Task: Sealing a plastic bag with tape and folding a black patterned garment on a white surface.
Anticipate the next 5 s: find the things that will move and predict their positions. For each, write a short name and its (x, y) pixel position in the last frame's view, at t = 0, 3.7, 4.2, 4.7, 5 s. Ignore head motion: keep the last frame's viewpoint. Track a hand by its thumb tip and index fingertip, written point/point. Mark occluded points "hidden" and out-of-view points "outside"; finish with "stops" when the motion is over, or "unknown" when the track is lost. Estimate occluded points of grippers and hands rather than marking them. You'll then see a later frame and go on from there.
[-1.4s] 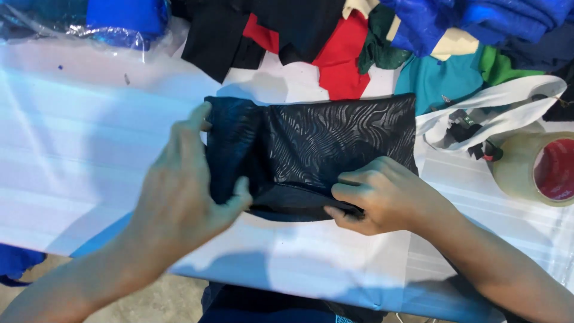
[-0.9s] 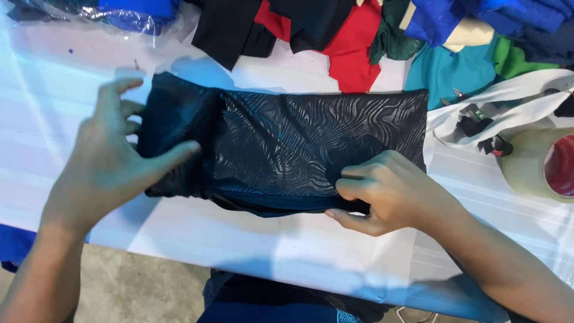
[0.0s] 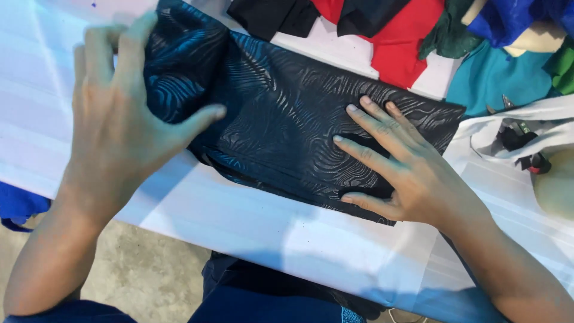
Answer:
black patterned garment: (296, 124) (309, 150) stops
right hand: (342, 199)/(335, 141) (532, 196)/outside (354, 206)/(367, 149) (354, 225)/(366, 175) (403, 213)/(413, 179)

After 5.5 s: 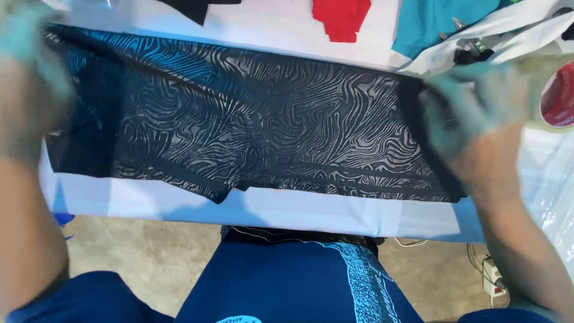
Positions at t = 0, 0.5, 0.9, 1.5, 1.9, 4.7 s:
black patterned garment: (267, 119) (267, 119) (267, 119) (272, 109) (271, 113) (254, 118)
left hand: (63, 51)/(73, 21) (215, 175)/(222, 112) (169, 187)/(169, 160) (157, 133)/(147, 115) (141, 178)/(134, 158) (65, 76)/(35, 45)
right hand: (420, 94)/(425, 82) (360, 197)/(360, 143) (397, 202)/(406, 178) (419, 172)/(425, 152) (415, 209)/(426, 196) (386, 173)/(391, 160)

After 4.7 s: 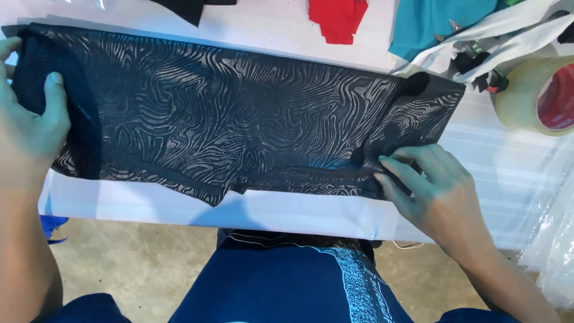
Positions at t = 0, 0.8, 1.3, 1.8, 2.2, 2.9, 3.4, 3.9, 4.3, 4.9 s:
black patterned garment: (247, 118) (242, 119) (245, 121) (246, 122) (236, 115) (237, 114) (239, 115) (236, 114) (239, 115) (231, 106)
right hand: (380, 174)/(385, 161) (426, 117)/(458, 59) (470, 126)/(462, 124) (447, 122)/(424, 105) (509, 115)/(442, 76) (510, 103)/(435, 81) (471, 112)/(431, 76) (433, 126)/(466, 107) (404, 144)/(438, 140) (415, 143)/(440, 147)

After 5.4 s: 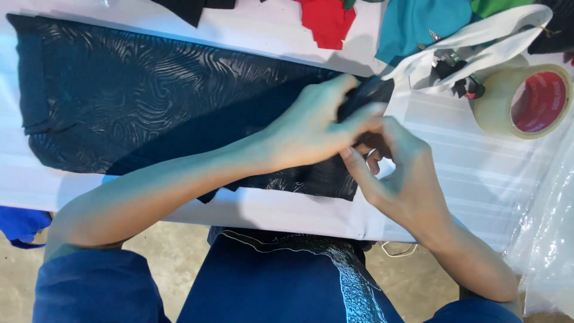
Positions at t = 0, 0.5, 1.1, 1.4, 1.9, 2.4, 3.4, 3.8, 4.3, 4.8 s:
black patterned garment: (205, 112) (195, 114) (197, 114) (220, 115) (204, 115) (172, 114) (172, 112) (178, 111) (215, 114) (273, 125)
left hand: (379, 111)/(364, 101) (337, 104)/(327, 66) (354, 156)/(357, 80) (348, 164)/(361, 115) (321, 151)/(316, 128) (261, 122)/(264, 88) (269, 199)/(288, 135) (295, 115)/(305, 81) (295, 162)/(328, 108) (276, 177)/(301, 133)
right hand: (349, 148)/(354, 138) (385, 114)/(392, 104) (350, 140)/(362, 144) (375, 141)/(385, 143) (328, 133)/(349, 140) (323, 105)/(313, 96) (288, 96)/(294, 46) (323, 113)/(334, 104) (324, 144)/(333, 138) (381, 127)/(403, 103)

